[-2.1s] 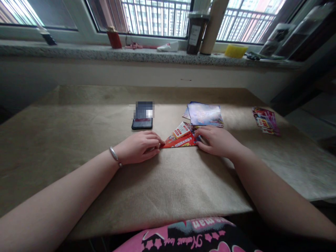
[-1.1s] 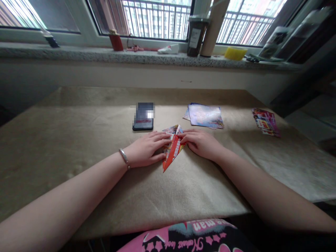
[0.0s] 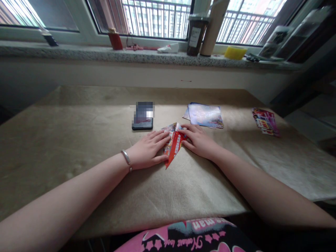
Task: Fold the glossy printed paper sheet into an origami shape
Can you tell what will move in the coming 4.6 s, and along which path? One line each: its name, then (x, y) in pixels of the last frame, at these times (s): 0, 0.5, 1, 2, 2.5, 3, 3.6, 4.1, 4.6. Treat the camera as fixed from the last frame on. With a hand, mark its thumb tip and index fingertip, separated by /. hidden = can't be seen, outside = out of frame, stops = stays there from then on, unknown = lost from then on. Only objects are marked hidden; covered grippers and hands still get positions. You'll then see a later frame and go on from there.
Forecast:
left hand: (170, 157)/(172, 138) (169, 152)/(173, 138) (168, 150)/(172, 142) (167, 151)/(173, 133) (164, 142)/(163, 143) (166, 150)/(174, 143) (159, 148)/(160, 145) (154, 145)/(152, 145) (154, 144)/(152, 144)
right hand: (181, 141)/(178, 132) (189, 131)/(186, 135) (188, 144)/(185, 141) (181, 153)/(174, 136) (183, 150)/(177, 133) (183, 149)/(174, 142) (196, 149)/(187, 143) (197, 147)/(192, 144) (198, 143)/(193, 145)

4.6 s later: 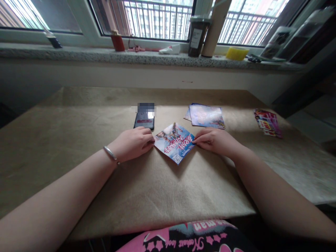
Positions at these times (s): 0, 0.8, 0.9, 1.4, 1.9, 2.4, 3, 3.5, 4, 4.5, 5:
glossy red and blue printed paper sheet: (175, 143) (174, 133) (174, 134) (175, 131) (174, 139) (171, 141) (170, 140) (170, 137) stops
left hand: (153, 144)/(152, 144) (157, 138)/(149, 142) (157, 139)/(149, 142) (154, 139)/(150, 138) (153, 140)/(157, 143) (157, 144)/(163, 145) (163, 154)/(166, 152) (161, 152)/(158, 152) (167, 151)/(165, 150) (163, 143)/(158, 148) (161, 143)/(159, 143)
right hand: (197, 143)/(193, 145) (190, 138)/(196, 141) (190, 138)/(197, 141) (194, 136)/(196, 137) (195, 142)/(193, 144) (190, 146)/(189, 147) (185, 153)/(181, 153) (185, 150)/(184, 152) (184, 145)/(183, 147) (183, 145)/(179, 144) (181, 147)/(177, 147)

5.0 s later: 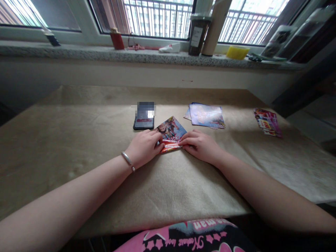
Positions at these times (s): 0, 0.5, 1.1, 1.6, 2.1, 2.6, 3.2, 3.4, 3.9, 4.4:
left hand: (163, 143)/(160, 143) (165, 147)/(166, 145) (166, 148)/(166, 142) (166, 148)/(165, 142) (167, 149)/(167, 142) (167, 148)/(168, 142) (168, 150)/(172, 142) (169, 151)/(172, 142) (170, 154)/(174, 143) (172, 156)/(175, 143)

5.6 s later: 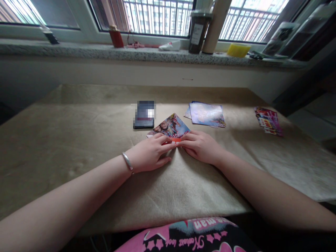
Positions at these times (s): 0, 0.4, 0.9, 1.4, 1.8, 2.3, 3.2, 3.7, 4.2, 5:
right hand: (183, 147)/(176, 146) (181, 148)/(178, 147) (188, 144)/(185, 147) (192, 144)/(190, 146) (197, 141)/(195, 145) (200, 141)/(198, 145) (199, 137)/(199, 138) (198, 139)/(195, 134) (197, 136)/(195, 136) (185, 146)/(176, 147)

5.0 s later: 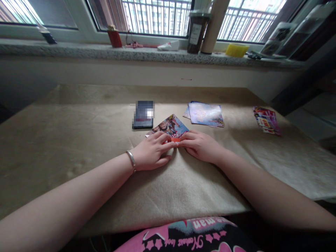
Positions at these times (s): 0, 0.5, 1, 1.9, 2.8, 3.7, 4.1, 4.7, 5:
glossy red and blue printed paper sheet: (173, 130) (173, 130) (173, 130) (173, 132) (173, 131) (174, 133) (175, 133) (183, 137) (185, 143)
left hand: (172, 157)/(179, 145) (172, 156)/(179, 146) (167, 155)/(174, 148) (158, 157)/(160, 155) (160, 154)/(163, 155) (159, 153)/(158, 158) (160, 153)/(160, 155) (165, 147)/(175, 148) (163, 144)/(171, 149)
right hand: (185, 146)/(176, 147) (184, 146)/(177, 147) (184, 147)/(178, 148) (186, 148)/(178, 148) (183, 149)/(175, 149) (206, 139)/(199, 145) (209, 138)/(202, 144) (197, 135)/(189, 124) (195, 136)/(188, 126)

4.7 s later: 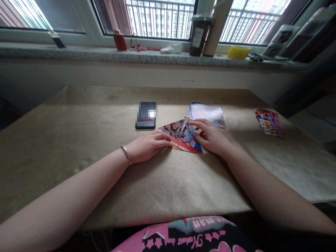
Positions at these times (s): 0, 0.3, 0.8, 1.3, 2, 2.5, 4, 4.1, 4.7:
glossy red and blue printed paper sheet: (182, 137) (184, 142) (182, 143) (174, 140) (179, 137) (182, 137) (187, 135) stops
left hand: (165, 146)/(174, 147) (163, 142)/(171, 147) (165, 139)/(170, 141) (167, 144)/(167, 134) (169, 149)/(169, 146) (168, 146)/(169, 146) (170, 155)/(178, 146) stops
right hand: (195, 135)/(188, 125) (193, 136)/(187, 126) (194, 137)/(187, 132) (191, 149)/(184, 141) (190, 145)/(188, 146) (191, 138)/(191, 142) (194, 131)/(195, 133) (193, 130)/(195, 132) (191, 132)/(192, 134)

